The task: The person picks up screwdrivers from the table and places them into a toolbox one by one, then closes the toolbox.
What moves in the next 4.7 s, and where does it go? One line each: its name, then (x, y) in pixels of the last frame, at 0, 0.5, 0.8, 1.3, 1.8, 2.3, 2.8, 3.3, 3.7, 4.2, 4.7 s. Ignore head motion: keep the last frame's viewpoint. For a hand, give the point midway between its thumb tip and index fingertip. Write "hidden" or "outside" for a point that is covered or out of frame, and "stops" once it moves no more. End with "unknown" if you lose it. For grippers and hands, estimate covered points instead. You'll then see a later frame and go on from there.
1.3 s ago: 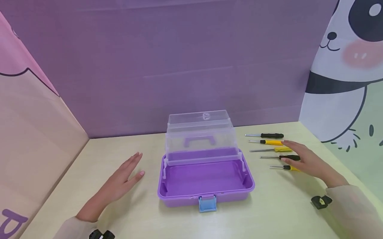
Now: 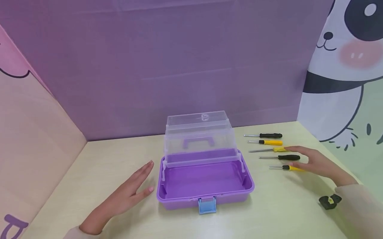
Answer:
left hand: (149, 173) (152, 175) (153, 176) (156, 178) stops
right hand: (279, 157) (282, 159) (286, 159) (287, 159) (292, 161) (293, 164) (293, 165) stops

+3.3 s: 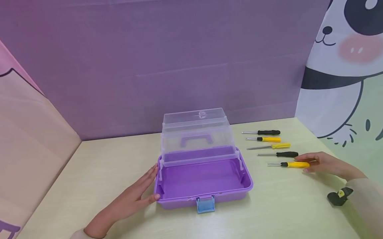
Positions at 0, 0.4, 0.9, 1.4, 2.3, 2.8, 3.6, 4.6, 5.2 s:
yellow screwdriver with black collar: (288, 165) (288, 164) (288, 164) (289, 164) (288, 164) (286, 162) (281, 160) (275, 155) (274, 151)
right hand: (290, 164) (289, 164) (290, 165) (290, 165) (290, 165) (289, 164) (284, 161) (280, 157) (278, 154)

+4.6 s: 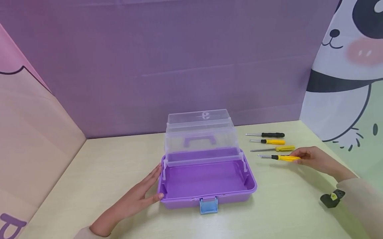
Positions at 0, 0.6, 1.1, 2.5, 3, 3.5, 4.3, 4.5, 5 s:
yellow screwdriver with black collar: (279, 157) (279, 153) (277, 151) (268, 148) (264, 147) (261, 147) (253, 147) (251, 145) (248, 146)
right hand: (284, 159) (282, 156) (282, 153) (274, 150) (271, 149) (267, 149) (258, 147) (257, 147) (254, 146)

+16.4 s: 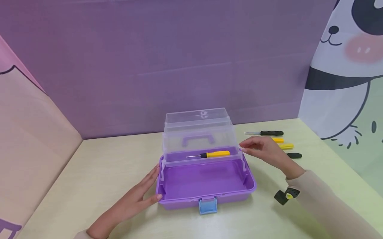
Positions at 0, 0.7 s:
right hand: (235, 147) (246, 151)

